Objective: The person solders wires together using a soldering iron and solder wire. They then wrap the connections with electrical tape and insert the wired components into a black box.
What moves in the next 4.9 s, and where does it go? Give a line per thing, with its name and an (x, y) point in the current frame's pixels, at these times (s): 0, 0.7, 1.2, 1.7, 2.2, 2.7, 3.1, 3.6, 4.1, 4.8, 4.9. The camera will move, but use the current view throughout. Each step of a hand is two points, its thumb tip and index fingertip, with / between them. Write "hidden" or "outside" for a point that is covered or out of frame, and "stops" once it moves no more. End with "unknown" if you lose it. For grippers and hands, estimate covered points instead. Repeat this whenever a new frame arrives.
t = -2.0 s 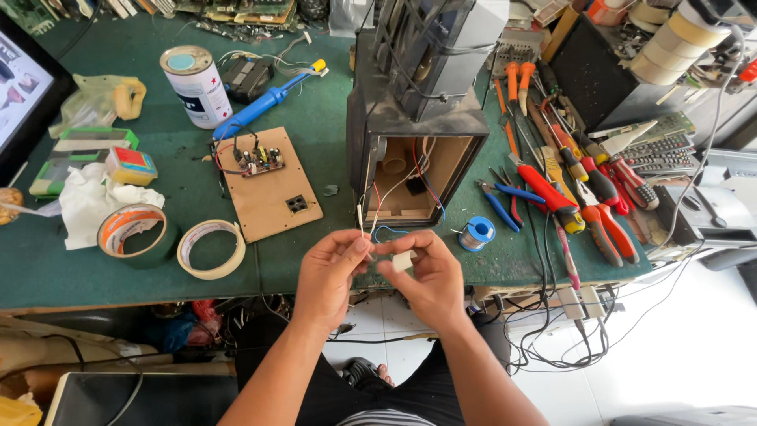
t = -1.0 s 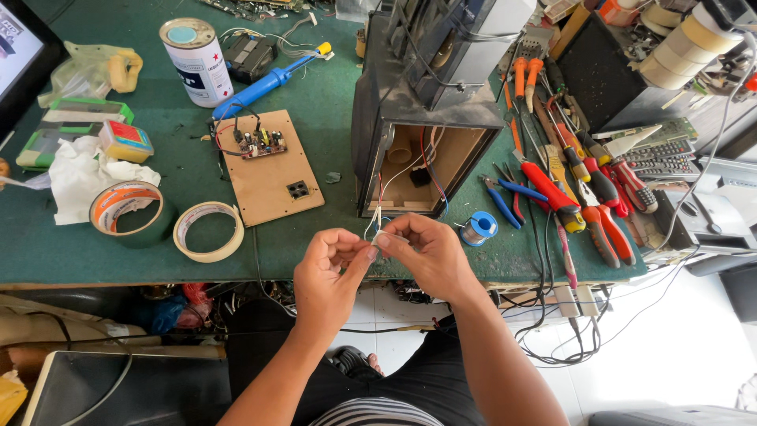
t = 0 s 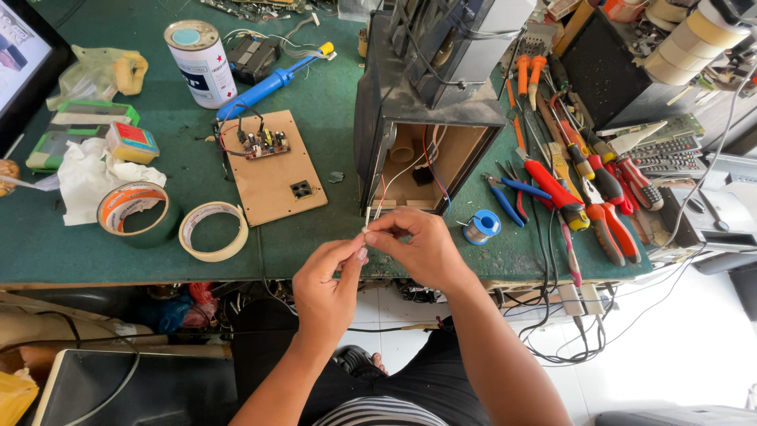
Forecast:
white, blue and red speaker wires: (370, 221) (373, 221) (373, 221) (374, 225) (376, 224) (375, 224) (379, 225) (378, 226) (386, 218) (377, 225) (380, 225)
small piece of masking tape: (365, 233) (369, 230) (363, 235) (359, 236) (363, 235) (373, 237) (386, 235) (369, 238) (382, 226) (375, 233) (378, 236)
left hand: (360, 250)/(363, 238) (366, 249)/(367, 238) (361, 253)/(368, 241) (360, 255)/(356, 244) (366, 250)/(349, 249) (374, 251)/(363, 240) (375, 255)/(373, 242) (373, 255)/(375, 244) (376, 247)/(358, 249) (373, 253)/(367, 240) (375, 255)/(371, 241)
right hand: (367, 237)/(367, 230) (373, 237)/(377, 230) (375, 239)/(369, 236) (372, 239)/(362, 240) (368, 238)/(368, 236) (379, 238)/(377, 234) (394, 244)/(391, 241) (380, 241)/(369, 241) (379, 232)/(376, 229) (412, 238)/(409, 231) (403, 243)/(400, 239)

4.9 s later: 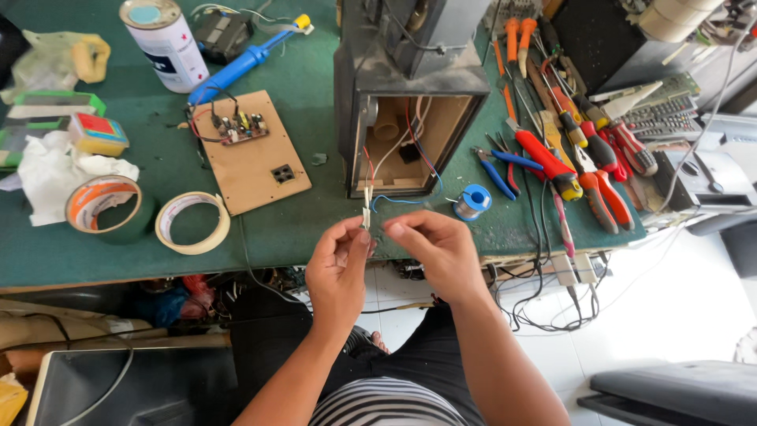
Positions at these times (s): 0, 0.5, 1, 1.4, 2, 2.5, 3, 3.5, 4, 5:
white, blue and red speaker wires: (368, 206) (368, 207) (378, 201) (373, 202) (380, 197) (376, 200) (379, 187) (373, 191) (378, 190) (380, 208)
left hand: (363, 237)/(359, 223) (365, 239)/(344, 233) (374, 238)/(359, 228) (373, 214)/(365, 207) (374, 203)/(379, 199) (362, 193)/(366, 192) (379, 192)/(381, 190) (373, 193)/(374, 187) (374, 195)/(375, 192) (209, 243)/(199, 224)
right hand: (392, 224)/(389, 220) (368, 224)/(356, 223) (370, 221)/(375, 215) (372, 220)/(375, 215) (386, 215)/(389, 205) (405, 207)/(409, 202) (380, 218)/(384, 211) (375, 221)/(377, 217) (378, 216)/(382, 214) (436, 210)/(432, 207)

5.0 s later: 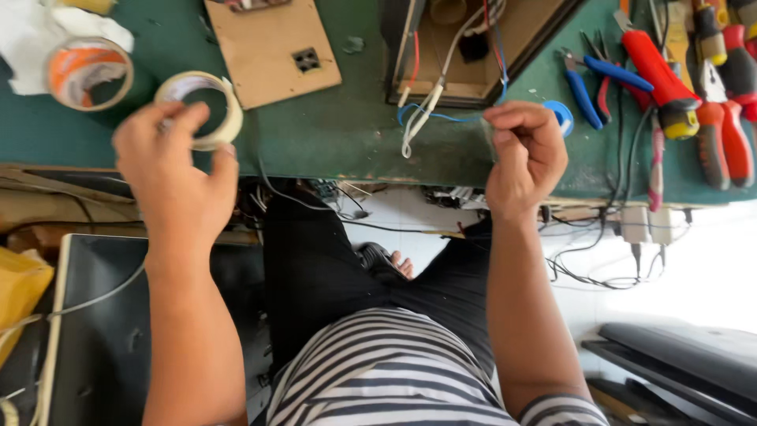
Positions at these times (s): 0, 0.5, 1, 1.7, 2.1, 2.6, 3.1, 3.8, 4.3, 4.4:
cream masking tape roll: (198, 110) (390, 246) (413, 236) (401, 238) (382, 209) (402, 205) (400, 225) (150, 144) stops
red utility knife: (655, 71) (655, 71) (655, 71) (655, 71) (685, 33) (475, 224) (464, 217) (672, 81) stops
small piece of masking tape: hidden hidden hidden hidden hidden hidden (428, 171) (285, 121) (438, 287) (453, 261)
left hand: (223, 140)/(209, 114) (385, 282)/(382, 271) (417, 269)/(416, 228) (415, 221)/(424, 217) (391, 220)/(398, 171) (415, 223)/(432, 170) (412, 229)/(435, 173) (325, 172)/(296, 115) (446, 341)/(465, 263) (447, 313)/(455, 243)
right hand: (503, 132)/(499, 127) (429, 276)/(429, 212) (449, 238)/(454, 239) (638, 59)/(642, 51) (668, 34)/(693, 35) (462, 239)/(474, 211) (450, 228)/(458, 204) (648, 80)/(690, 43) (450, 286)/(447, 261) (466, 274)/(460, 256)

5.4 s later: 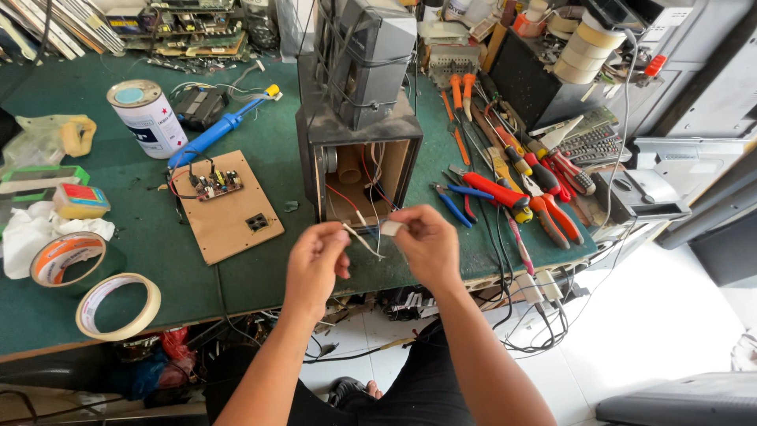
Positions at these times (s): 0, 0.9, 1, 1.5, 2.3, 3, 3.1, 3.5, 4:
white, blue and red speaker wires: (357, 235) (357, 244) (356, 245) (357, 247) (350, 247) (322, 244) stops
small piece of masking tape: (390, 227) (386, 268) (384, 266) (383, 280) (370, 294) (344, 234) (344, 241) (336, 265) (325, 265)
left hand: (340, 236)/(340, 233) (356, 240)/(367, 237) (347, 240)/(357, 240) (355, 248)/(364, 250) (349, 256)/(354, 254) (323, 260)/(323, 258) (324, 266)/(323, 259) (321, 274)/(313, 258) (322, 277)/(305, 268)
right hand: (395, 231)/(394, 215) (391, 260)/(386, 256) (391, 258)/(384, 254) (390, 269)/(381, 267) (376, 284)/(371, 282) (346, 234)/(347, 233) (347, 242)/(349, 241) (334, 265)/(338, 266) (330, 267)/(335, 267)

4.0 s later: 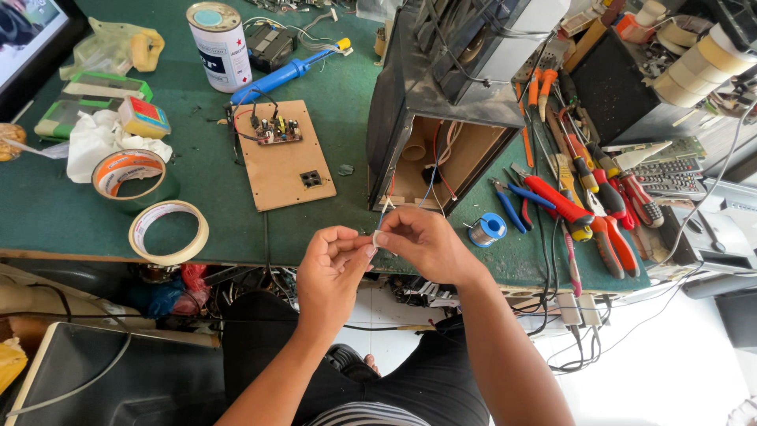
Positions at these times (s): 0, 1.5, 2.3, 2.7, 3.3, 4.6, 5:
white, blue and red speaker wires: (382, 220) (379, 219) (378, 220) (382, 215) (391, 212) stops
small piece of masking tape: (376, 238) (371, 240) (363, 235) (362, 232) (375, 228) (399, 227) (398, 223)
left hand: (372, 249)/(355, 236) (366, 255)/(369, 242) (366, 257)/(366, 241) (370, 251)/(351, 248) (381, 245)/(367, 240) (406, 230)/(392, 222) (394, 227)/(389, 216)
right hand: (382, 241)/(386, 242) (369, 243)/(372, 231) (374, 241)/(364, 239) (377, 233)/(370, 237) (381, 230)/(382, 233) (402, 228)/(405, 224) (403, 227)/(403, 222)

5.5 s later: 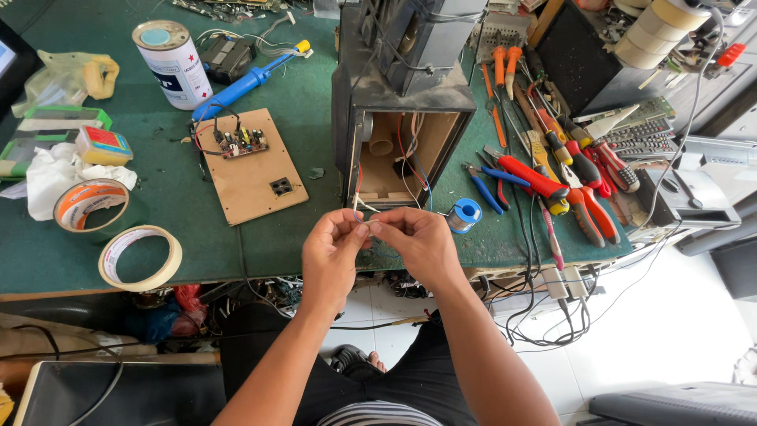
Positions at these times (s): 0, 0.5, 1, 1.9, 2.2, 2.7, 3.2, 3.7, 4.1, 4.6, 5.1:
blue solder spool: (464, 214) (464, 214) (464, 214) (464, 214) (464, 214) (464, 214) (464, 214) (464, 214) (464, 214) (472, 194) (478, 188)
white, blue and red speaker wires: (364, 211) (363, 211) (362, 209) (362, 208) (365, 208) (361, 209) (362, 208) (368, 210) (369, 210) (381, 210) (390, 207)
left hand: (366, 224)/(363, 215) (363, 224)/(361, 212) (359, 220)/(354, 211) (359, 216)/(356, 209) (360, 213)/(361, 205) (356, 212)/(359, 208) (363, 222)/(358, 218) (368, 225)/(364, 221) (346, 211)/(346, 209) (373, 204)/(370, 201) (389, 202)/(383, 197)
right hand: (373, 228)/(374, 221) (366, 228)/(366, 217) (370, 225)/(382, 214) (368, 228)/(361, 225) (367, 226)/(358, 229) (359, 240)/(362, 226) (360, 229)/(367, 223) (367, 232)/(371, 227) (411, 224)/(423, 219) (458, 203)/(471, 180) (424, 230)/(428, 228)

